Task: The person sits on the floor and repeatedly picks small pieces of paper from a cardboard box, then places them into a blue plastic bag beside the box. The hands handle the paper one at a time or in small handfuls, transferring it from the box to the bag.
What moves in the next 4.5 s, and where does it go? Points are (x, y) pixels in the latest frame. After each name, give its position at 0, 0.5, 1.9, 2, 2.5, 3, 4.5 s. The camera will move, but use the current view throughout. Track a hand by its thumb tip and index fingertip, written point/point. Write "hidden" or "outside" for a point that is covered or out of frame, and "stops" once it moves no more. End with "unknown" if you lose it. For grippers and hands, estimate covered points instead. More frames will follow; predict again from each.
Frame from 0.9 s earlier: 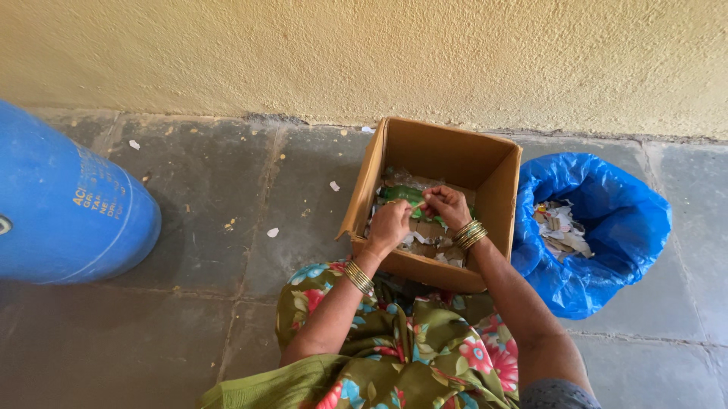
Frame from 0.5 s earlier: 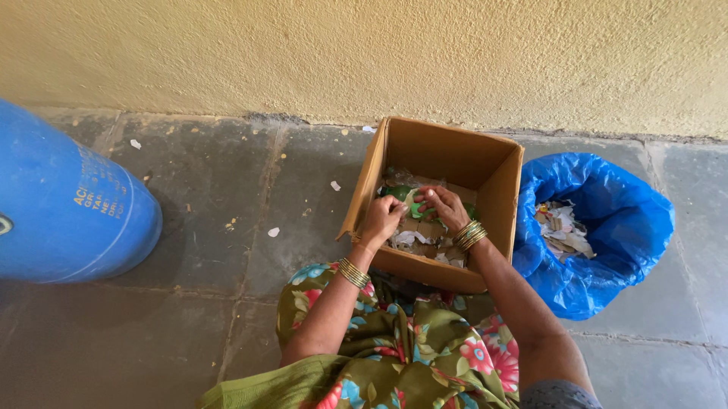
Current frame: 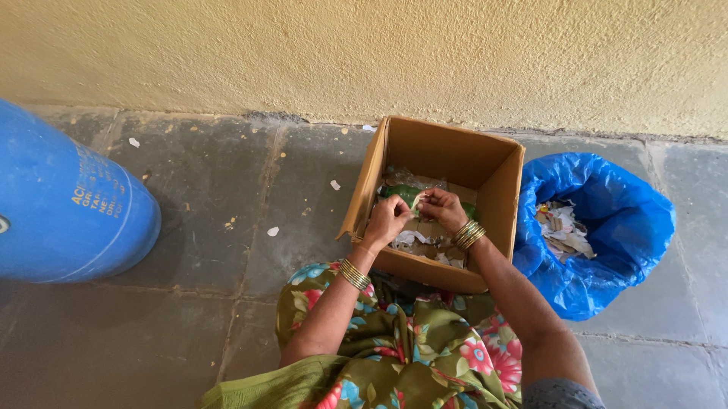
cream paper scrap: (416, 204) (412, 210) (490, 181) (531, 182) hidden hidden hidden
left hand: (414, 215)/(406, 214) (406, 205)/(405, 208) (406, 208)/(406, 207) (403, 207)/(405, 211) (392, 210)/(396, 202) (396, 212)/(394, 210) (392, 211)/(389, 193)
right hand: (420, 206)/(418, 199) (418, 211)/(416, 202) (504, 183)/(505, 181) (542, 185)/(544, 186) (488, 192)/(491, 181) (410, 245)/(404, 225) (408, 201)/(406, 200)

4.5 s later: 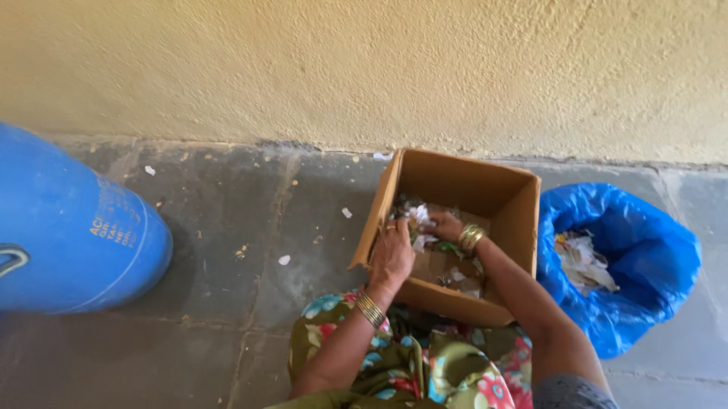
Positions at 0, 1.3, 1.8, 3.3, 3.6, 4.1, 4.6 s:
white paper scrap: (419, 215) (419, 231) (428, 233) (436, 233) (457, 227) hidden hidden
brown paper scrap: hidden (413, 231) (421, 236) (426, 236) (426, 235) (422, 235) (429, 238)
left hand: (405, 240)/(402, 221) (409, 226)/(409, 227) (415, 231)/(417, 233) (420, 233)/(418, 230) (419, 231)/(417, 230) (417, 233)/(417, 234) (422, 234)/(422, 236)
right hand: (420, 227)/(417, 226) (434, 261)/(429, 255) (435, 239)/(432, 228) (440, 233)/(437, 227) (460, 228)/(460, 222) (602, 244)/(610, 225) (561, 239)/(558, 226)

